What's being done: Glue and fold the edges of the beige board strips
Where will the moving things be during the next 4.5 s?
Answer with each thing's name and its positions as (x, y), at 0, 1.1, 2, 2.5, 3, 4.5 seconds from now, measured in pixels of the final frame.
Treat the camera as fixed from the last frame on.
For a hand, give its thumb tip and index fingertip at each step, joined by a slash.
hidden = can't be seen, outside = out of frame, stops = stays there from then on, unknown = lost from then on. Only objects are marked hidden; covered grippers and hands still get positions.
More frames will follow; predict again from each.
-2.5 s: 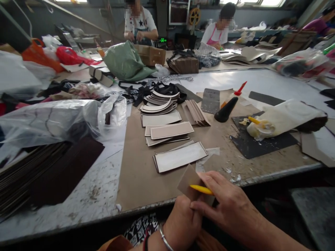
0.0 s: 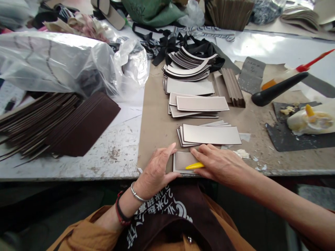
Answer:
yellow-handled glue brush: (198, 166) (196, 167) (196, 168) (195, 168) (228, 176) (228, 174)
beige board strip: (188, 161) (188, 161) (188, 162) (187, 162) (203, 163) (202, 162)
white panel with dark edges: (188, 162) (188, 163) (188, 163) (188, 163) (204, 164) (205, 163)
left hand: (178, 173)/(176, 143) (176, 172)/(176, 151) (177, 172)/(176, 150) (175, 172)/(181, 160) (175, 172)/(181, 161) (173, 172)/(184, 160)
right hand: (199, 168)/(192, 153) (197, 168)/(193, 153) (196, 168)/(192, 152) (197, 163)/(192, 153) (239, 167)/(223, 156) (229, 171)/(223, 155)

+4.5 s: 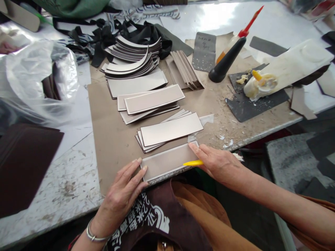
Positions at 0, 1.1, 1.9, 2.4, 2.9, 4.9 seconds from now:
yellow-handled glue brush: (198, 163) (199, 165) (200, 171) (201, 171) (211, 147) (174, 148)
beige board strip: (170, 161) (169, 161) (171, 160) (173, 159) (169, 160) (108, 143)
white panel with dark edges: (170, 162) (169, 163) (171, 160) (173, 159) (169, 160) (108, 145)
left hand: (142, 183)/(147, 168) (151, 183)/(153, 171) (162, 183)/(162, 167) (191, 191)/(186, 165) (188, 185)/(188, 164) (60, 136)/(109, 118)
right hand: (199, 159)/(190, 145) (200, 158)/(191, 146) (205, 161)/(192, 151) (207, 162)/(190, 153) (199, 150)/(201, 151) (140, 157)/(159, 162)

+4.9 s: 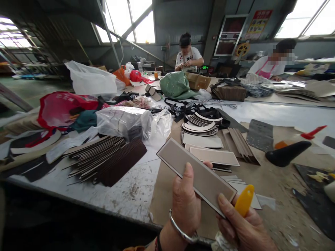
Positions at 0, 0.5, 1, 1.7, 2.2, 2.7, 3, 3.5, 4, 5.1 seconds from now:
yellow-handled glue brush: (242, 205) (243, 207) (243, 209) (252, 214) (255, 218) (252, 218) (252, 221) (253, 221) (250, 219) (232, 201)
beige board strip: (197, 176) (195, 181) (199, 188) (205, 199) (206, 203) (204, 206) (203, 210) (205, 211) (202, 211) (191, 187)
white panel with dark edges: (197, 177) (195, 182) (199, 189) (205, 202) (206, 205) (204, 208) (203, 212) (205, 212) (202, 212) (191, 189)
left hand: (187, 163)/(203, 163) (176, 155)/(186, 156) (164, 162)/(172, 157) (174, 179)/(177, 171) (175, 186)/(176, 173) (176, 191)/(175, 181) (175, 192)/(174, 185) (177, 215)/(176, 186) (177, 215)/(172, 188) (166, 175)/(172, 173)

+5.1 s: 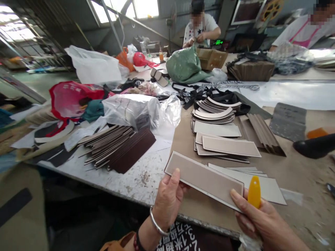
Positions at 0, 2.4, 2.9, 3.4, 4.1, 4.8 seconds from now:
yellow-handled glue brush: (254, 197) hidden hidden (218, 166) (292, 162) (270, 150)
beige board strip: (205, 180) (159, 145) (152, 139) (171, 153) (238, 155) (226, 142)
white panel with dark edges: (205, 181) (159, 145) (153, 139) (171, 153) (238, 156) (226, 142)
left hand: (178, 167)/(184, 164) (140, 124)/(150, 123) (143, 126)/(148, 128) (150, 143)/(145, 138) (219, 148)/(206, 141) (205, 137)/(197, 131)

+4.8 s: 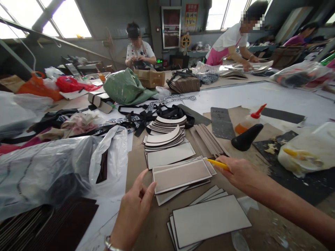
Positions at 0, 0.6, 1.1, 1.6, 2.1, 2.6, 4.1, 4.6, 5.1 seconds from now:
yellow-handled glue brush: (220, 165) hidden hidden (312, 224) (318, 228) (223, 239) (312, 158) (329, 166) outside

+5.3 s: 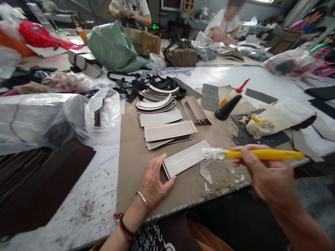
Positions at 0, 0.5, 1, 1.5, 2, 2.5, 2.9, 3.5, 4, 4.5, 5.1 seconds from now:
yellow-handled glue brush: (251, 154) (198, 162) (230, 150) (211, 171) (205, 175) (191, 188) (202, 160) (234, 154) (205, 172) (195, 162) (234, 151)
right hand: (239, 148)/(238, 148) (192, 159)/(193, 159) (224, 148)/(223, 147) (205, 167)/(200, 162) (203, 171)/(196, 169) (184, 188)/(178, 187) (194, 159)/(192, 159) (227, 151)/(225, 151) (198, 169)/(195, 169) (190, 160)/(187, 160) (228, 148)/(226, 148)

